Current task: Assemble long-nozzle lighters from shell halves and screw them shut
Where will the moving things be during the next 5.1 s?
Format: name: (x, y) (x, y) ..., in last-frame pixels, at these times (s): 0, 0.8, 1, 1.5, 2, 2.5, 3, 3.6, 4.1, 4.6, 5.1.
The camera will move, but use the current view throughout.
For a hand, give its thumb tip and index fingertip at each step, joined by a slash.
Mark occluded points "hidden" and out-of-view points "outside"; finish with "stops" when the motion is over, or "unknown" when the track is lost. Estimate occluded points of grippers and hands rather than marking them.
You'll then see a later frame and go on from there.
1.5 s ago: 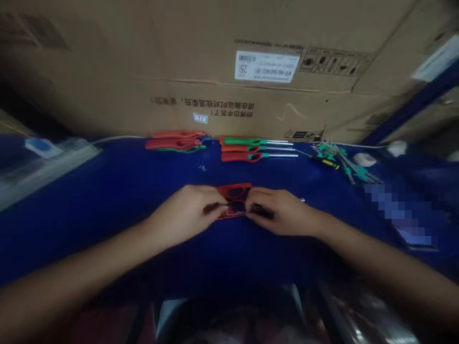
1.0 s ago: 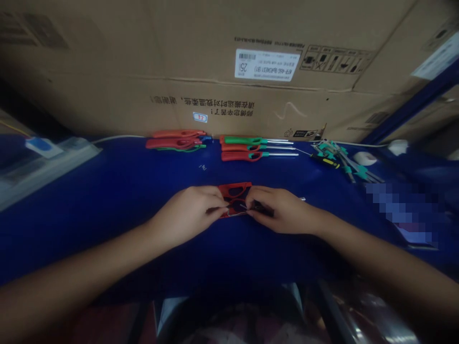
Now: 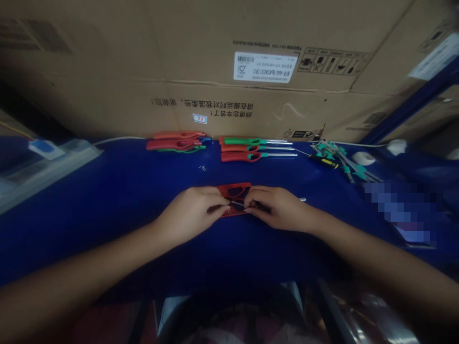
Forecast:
left hand: (226, 208)/(231, 210) (229, 211)/(238, 205) (229, 213)/(240, 204) (226, 212)/(232, 208) (231, 214)/(237, 206) (230, 217)/(241, 216) (231, 216)/(241, 218) (231, 216)/(242, 217) (228, 213)/(242, 204) stops
right hand: (249, 210)/(247, 211) (253, 207)/(250, 210) (254, 207)/(251, 210) (253, 205)/(251, 208) (252, 203)/(249, 207) (259, 210)/(254, 214) (261, 209)/(257, 213) (261, 209)/(257, 213) (261, 205)/(254, 205) unknown

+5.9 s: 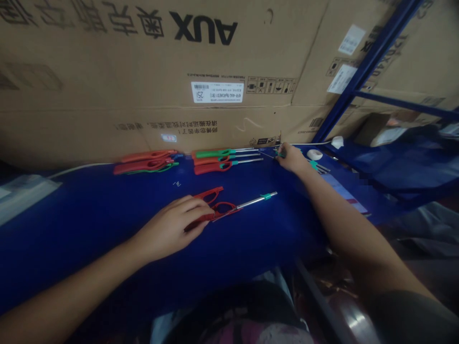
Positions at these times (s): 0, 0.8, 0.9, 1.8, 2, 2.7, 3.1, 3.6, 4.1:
green plastic trigger: hidden (240, 187) (241, 186) (234, 185) (234, 185) (222, 210) (221, 212) stops
left hand: (206, 220)/(218, 215) (206, 220)/(216, 213) (206, 220)/(216, 213) (202, 212)/(211, 201) (206, 211)/(211, 205) (211, 221)/(216, 212) stops
right hand: (278, 158)/(277, 155) (241, 189)/(233, 191) (241, 189)/(235, 191) (233, 184)/(236, 186) (235, 188)/(237, 189) (230, 210)/(227, 213) (230, 213)/(228, 218) (231, 215)/(230, 220) (230, 217)/(232, 221)

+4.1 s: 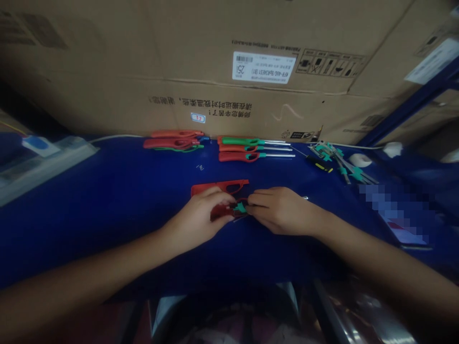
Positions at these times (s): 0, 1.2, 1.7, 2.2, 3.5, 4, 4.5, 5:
red lighter body with long metal nozzle: (232, 211) (242, 209) stops
left hand: (233, 214)/(236, 205) (230, 215)/(242, 205) (225, 214)/(240, 205) (233, 211)/(243, 201) (235, 195)/(237, 187) (236, 201)/(239, 181) (235, 207)/(240, 193) (233, 210)/(239, 204)
right hand: (252, 213)/(252, 216) (322, 151)/(318, 143) (320, 154)/(326, 155) unknown

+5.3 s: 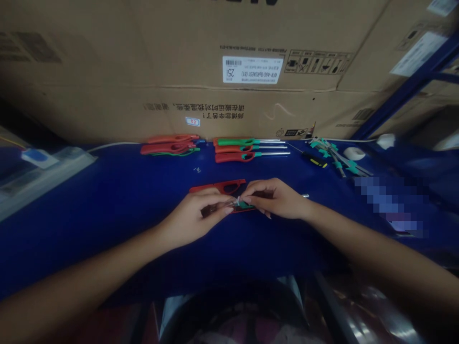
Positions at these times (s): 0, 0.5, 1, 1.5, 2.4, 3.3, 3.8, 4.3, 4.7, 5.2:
left hand: (231, 210)/(237, 203) (232, 208)/(237, 202) (232, 210)/(237, 203) (232, 210)/(237, 203) (236, 207)/(241, 206) (234, 205)/(239, 203) (233, 204)/(237, 203) (234, 204)/(237, 206) (234, 206)/(237, 209) (226, 211)/(227, 206)
right hand: (244, 201)/(239, 203) (244, 201)/(240, 203) (242, 201)/(241, 204) (240, 201)/(242, 205) (236, 204)/(243, 206) (237, 198)/(243, 202) (239, 196)/(245, 200) (240, 197)/(242, 200) (239, 201)/(240, 204) (245, 188)/(245, 193)

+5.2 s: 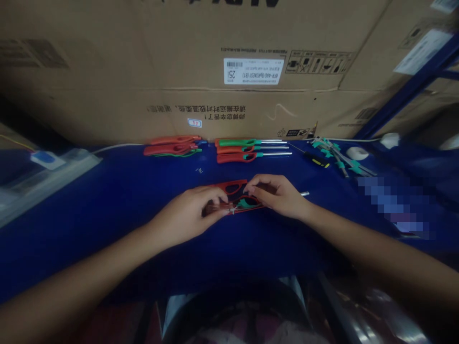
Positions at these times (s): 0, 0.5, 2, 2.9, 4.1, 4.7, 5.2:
left hand: (228, 212)/(228, 207) (225, 210)/(227, 207) (224, 210)/(224, 209) (220, 209)/(223, 213) (230, 220)/(242, 210) (226, 215)/(244, 210) (221, 211)/(226, 207)
right hand: (246, 189)/(246, 193) (249, 208)/(234, 203) (247, 210)/(232, 204) (249, 219)/(230, 209) (261, 189)/(241, 185) (257, 203)/(249, 201) (261, 189)/(243, 187)

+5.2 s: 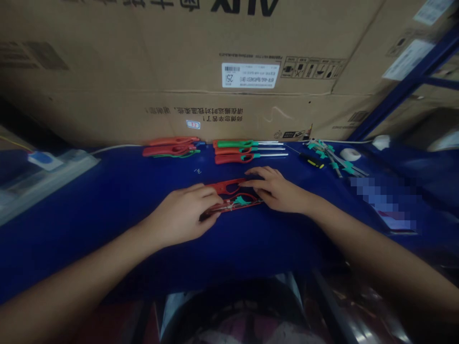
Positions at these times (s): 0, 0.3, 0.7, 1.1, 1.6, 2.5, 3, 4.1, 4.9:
red lighter body with long metal nozzle: (232, 204) (232, 203) (233, 203) (234, 203) (233, 204) (234, 200) (235, 193) (235, 211) (235, 200)
red lighter shell half: (224, 186) (225, 186) (240, 179) (232, 187) (232, 199) (233, 197) (234, 191) (234, 208) (234, 198)
left hand: (220, 211)/(224, 207) (219, 210)/(221, 209) (221, 208)/(223, 204) (218, 196)/(226, 182) (226, 208)/(230, 197) (222, 206)/(227, 197) (218, 198)/(223, 194) (233, 218)/(228, 215) (226, 208)/(227, 201)
right hand: (258, 189)/(240, 187) (257, 189)/(247, 187) (256, 184)/(255, 185) (250, 184)/(246, 181) (246, 205)/(240, 192) (248, 201)/(243, 197) (250, 197)/(249, 190) (246, 214)/(236, 209) (251, 201)/(247, 198)

